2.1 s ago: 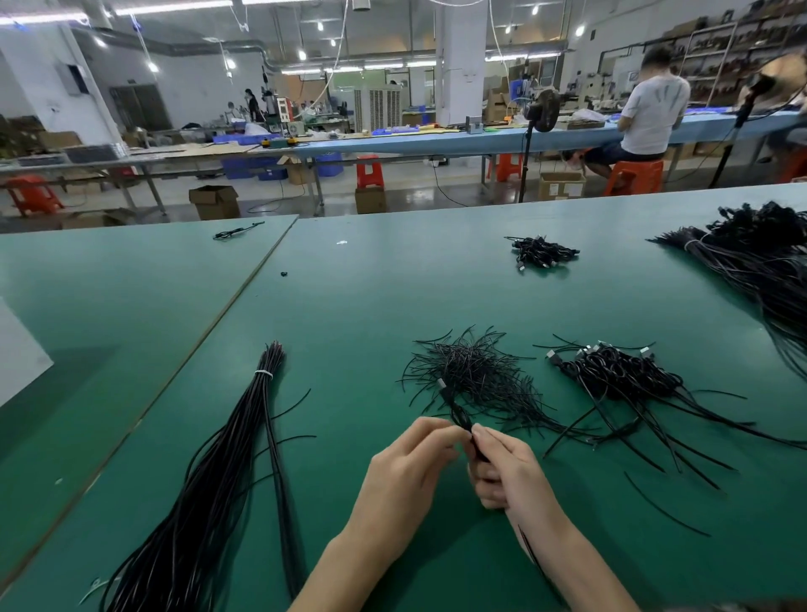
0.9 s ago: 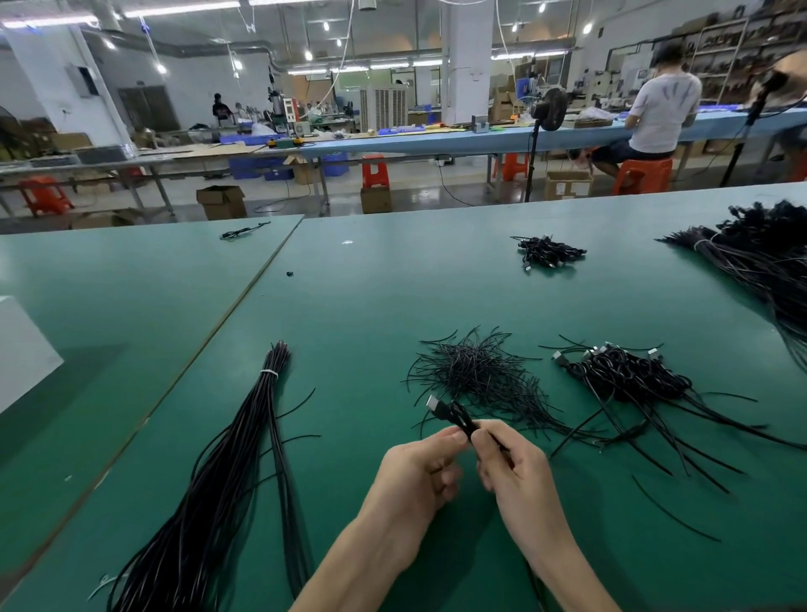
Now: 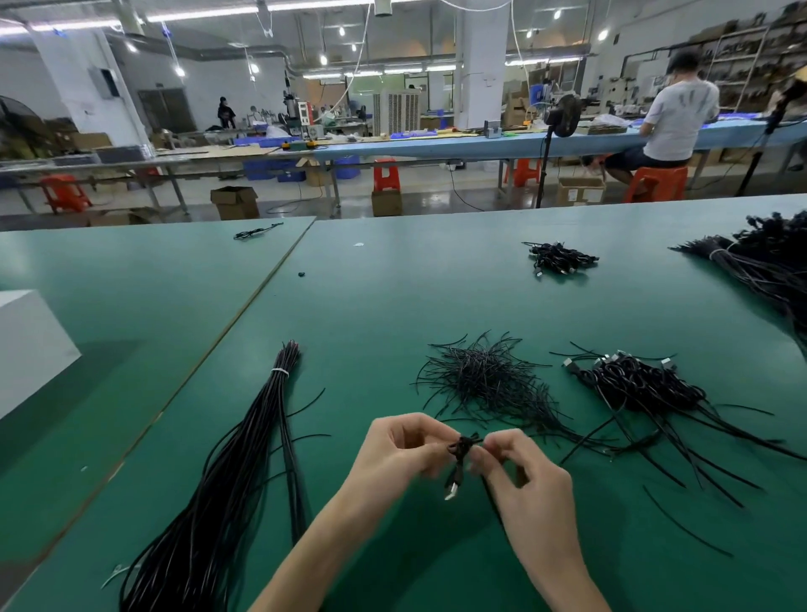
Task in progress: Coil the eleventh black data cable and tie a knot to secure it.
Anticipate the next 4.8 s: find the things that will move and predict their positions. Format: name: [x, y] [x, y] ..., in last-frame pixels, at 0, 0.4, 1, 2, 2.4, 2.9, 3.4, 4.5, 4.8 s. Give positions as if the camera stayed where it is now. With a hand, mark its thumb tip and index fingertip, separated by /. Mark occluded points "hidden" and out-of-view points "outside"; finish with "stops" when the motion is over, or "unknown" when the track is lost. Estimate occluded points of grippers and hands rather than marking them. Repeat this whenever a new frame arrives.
black USB data cable: [462, 450] [458, 453] [449, 457] [466, 462] [463, 466] [447, 458] stops
left hand: [454, 452]/[460, 445] [440, 448]/[446, 439] [431, 467]/[423, 454] [429, 465]/[438, 454] [421, 465]/[430, 453] [421, 460]/[421, 449] [434, 458]/[431, 448] [425, 469]/[428, 455] [429, 463]/[428, 449]
right hand: [471, 453]/[477, 459] [454, 458]/[457, 447] [454, 469]/[448, 455] [454, 481]/[454, 459] [462, 484]/[456, 455] [449, 471]/[460, 448] [448, 478]/[449, 457] [448, 481]/[457, 433] [445, 479]/[451, 430]

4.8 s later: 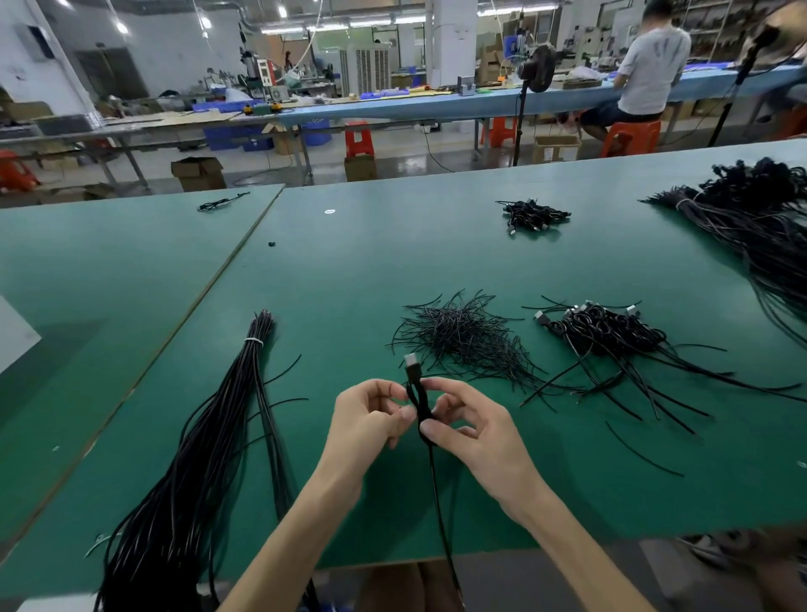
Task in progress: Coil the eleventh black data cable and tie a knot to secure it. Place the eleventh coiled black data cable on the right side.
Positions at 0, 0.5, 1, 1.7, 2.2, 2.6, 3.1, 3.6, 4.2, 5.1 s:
black USB data cable: [421, 409] [427, 407] [427, 403] [421, 408] [412, 416] [409, 413] [409, 401] [407, 409] [405, 353] hidden
left hand: [405, 416]/[403, 403] [421, 406]/[426, 402] [426, 408]/[423, 401] [425, 423]/[399, 411] [423, 422]/[423, 409] [417, 422]/[418, 410] [416, 402]/[422, 402] [407, 409]/[409, 423] [406, 325]/[419, 343] [460, 332]/[480, 324]
right hand: [420, 429]/[423, 382] [426, 424]/[430, 378] [420, 425]/[434, 418] [436, 417]/[429, 421] [427, 421]/[421, 434] [414, 417]/[405, 423] [418, 413]/[402, 416] [408, 424]/[395, 422] [432, 404]/[420, 420] [422, 416]/[414, 428]

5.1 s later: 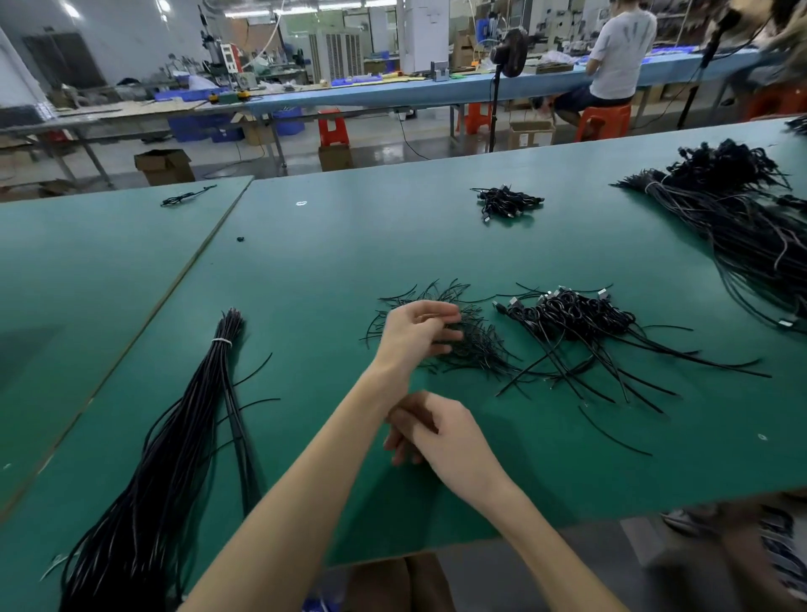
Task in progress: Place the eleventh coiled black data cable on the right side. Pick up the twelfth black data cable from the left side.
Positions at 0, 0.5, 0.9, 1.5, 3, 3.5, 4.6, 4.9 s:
black USB data cable: hidden hidden hidden hidden [419, 460] [389, 363] [356, 342] [357, 386]
left hand: [436, 325]/[455, 316] [289, 364]/[291, 354] [236, 381]/[215, 378] [251, 383]/[246, 402] [406, 481]/[412, 507] [304, 319]/[356, 315] [337, 342]/[354, 377] [393, 400]/[408, 399]
right hand: [399, 413]/[391, 426] [398, 410]/[391, 422] [398, 412]/[391, 424] [400, 417]/[393, 426] [447, 373]/[425, 398] [448, 374]/[429, 395] [415, 393]/[439, 356] [417, 387]/[403, 390]

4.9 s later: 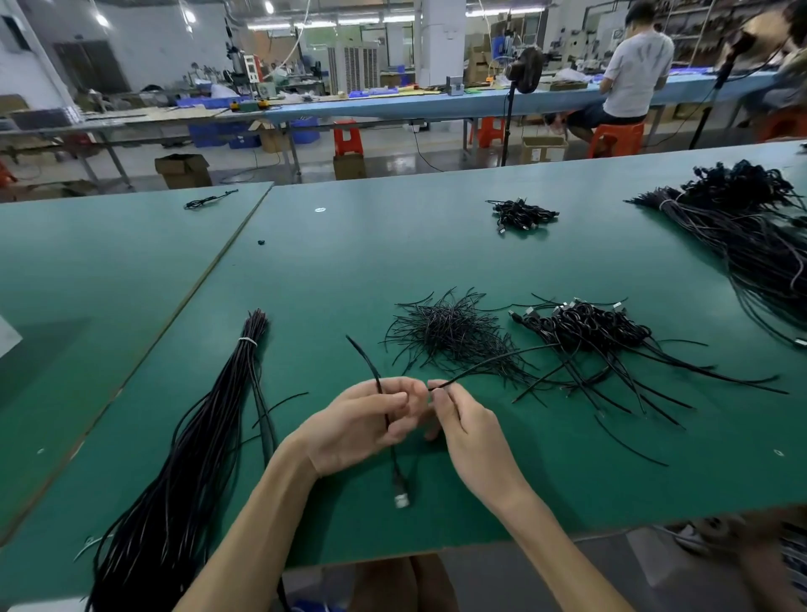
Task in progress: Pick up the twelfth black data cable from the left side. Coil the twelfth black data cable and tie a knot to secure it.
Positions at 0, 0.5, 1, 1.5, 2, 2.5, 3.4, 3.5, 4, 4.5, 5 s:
black USB data cable: [378, 385] [349, 354] [393, 395] [347, 375] [350, 373] [391, 415] [416, 447] [418, 453] [408, 460] [396, 474] [392, 482]
left hand: [413, 399]/[428, 399] [391, 364]/[418, 355] [362, 337]/[377, 358] [433, 404]/[446, 387] [416, 375]/[425, 400] [386, 347]/[395, 365] [340, 335]/[355, 340] [334, 334]/[350, 337] [332, 333]/[375, 343] [337, 339]/[392, 342] [375, 345]/[397, 353]
right hand: [437, 388]/[422, 391] [396, 430]/[402, 441] [462, 376]/[467, 384] [433, 396]/[434, 383] [426, 397]/[418, 370] [384, 450]/[384, 417] [426, 399]/[422, 432] [417, 407]/[413, 435] [406, 419]/[403, 446] [395, 440]/[392, 461] [393, 448]/[390, 464]

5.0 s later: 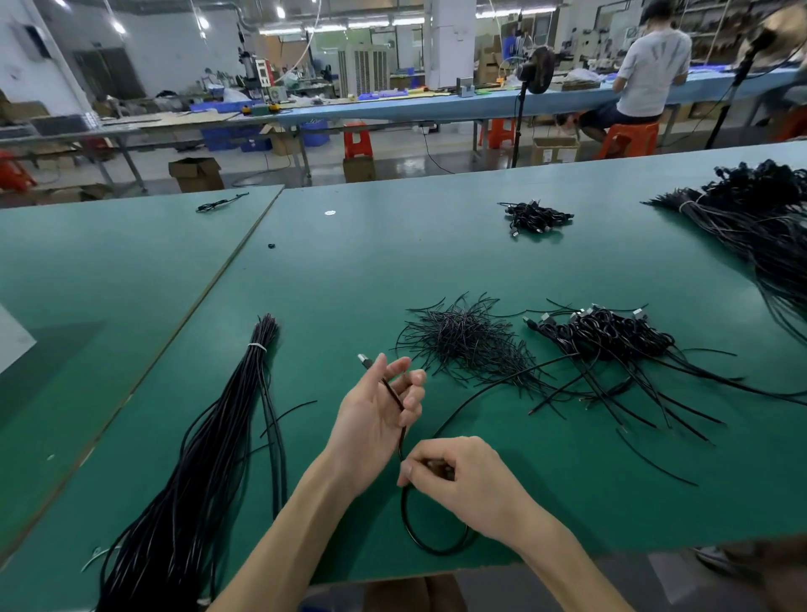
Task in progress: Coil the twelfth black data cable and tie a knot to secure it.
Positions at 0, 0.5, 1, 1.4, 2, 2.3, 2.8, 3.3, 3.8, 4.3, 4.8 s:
black USB data cable: [405, 498] [406, 498] [425, 463] [451, 446] [430, 428] [435, 417] [402, 407] [391, 412] [410, 410] [381, 383] [407, 416]
left hand: [387, 355]/[410, 363] [400, 356]/[441, 362] [410, 371]/[413, 419] [453, 421]/[453, 431] [420, 379]/[443, 372] [431, 380]/[471, 400] [384, 359]/[431, 376] [365, 356]/[353, 408] [429, 430]/[417, 437] [405, 400]/[397, 357] [403, 405]/[428, 398]
right hand: [406, 463]/[403, 480] [404, 465]/[410, 477] [441, 411]/[439, 415] [460, 401]/[451, 402] [434, 417]/[424, 429] [436, 416]/[427, 441] [417, 423]/[427, 468] [418, 438]/[417, 435] [437, 427]/[424, 413] [431, 421]/[414, 422] [421, 431]/[402, 440]

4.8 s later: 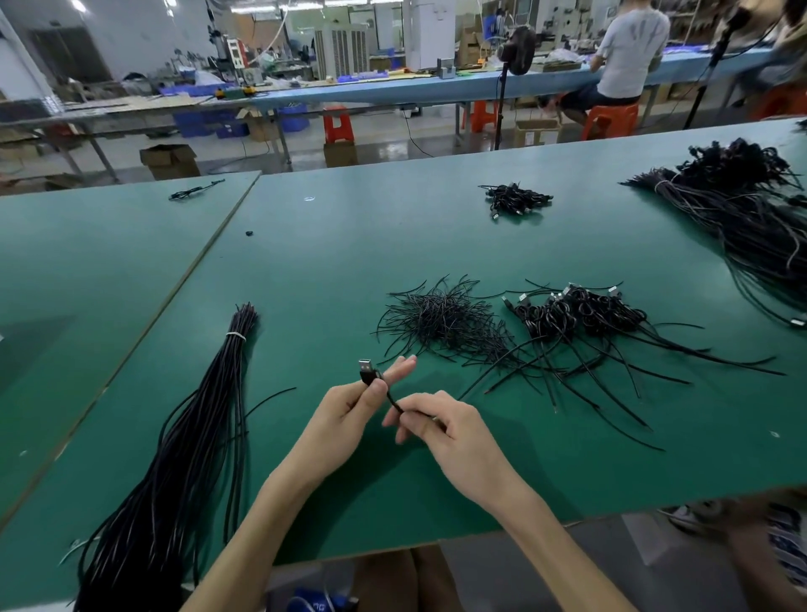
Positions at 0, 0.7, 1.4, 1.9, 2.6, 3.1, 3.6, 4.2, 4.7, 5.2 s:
black USB data cable: [388, 396] [354, 389] [385, 387] [377, 381] [385, 391] [372, 393] [375, 385] [393, 401] [396, 404] [329, 371]
left hand: [385, 385]/[410, 378] [319, 345]/[314, 386] [411, 405]/[396, 415] [407, 400]/[408, 360] [384, 383]/[405, 377] [355, 361]/[395, 367] [347, 354]/[349, 391] [364, 366]/[376, 405] [377, 378]/[383, 411] [310, 358]/[329, 381]
right hand: [403, 410]/[384, 420] [393, 422]/[389, 424] [433, 394]/[422, 388] [423, 401]/[412, 392] [403, 412]/[397, 401] [409, 401]/[404, 396] [398, 420]/[387, 388] [408, 405]/[408, 406] [418, 403]/[409, 390] [380, 431]/[402, 355]

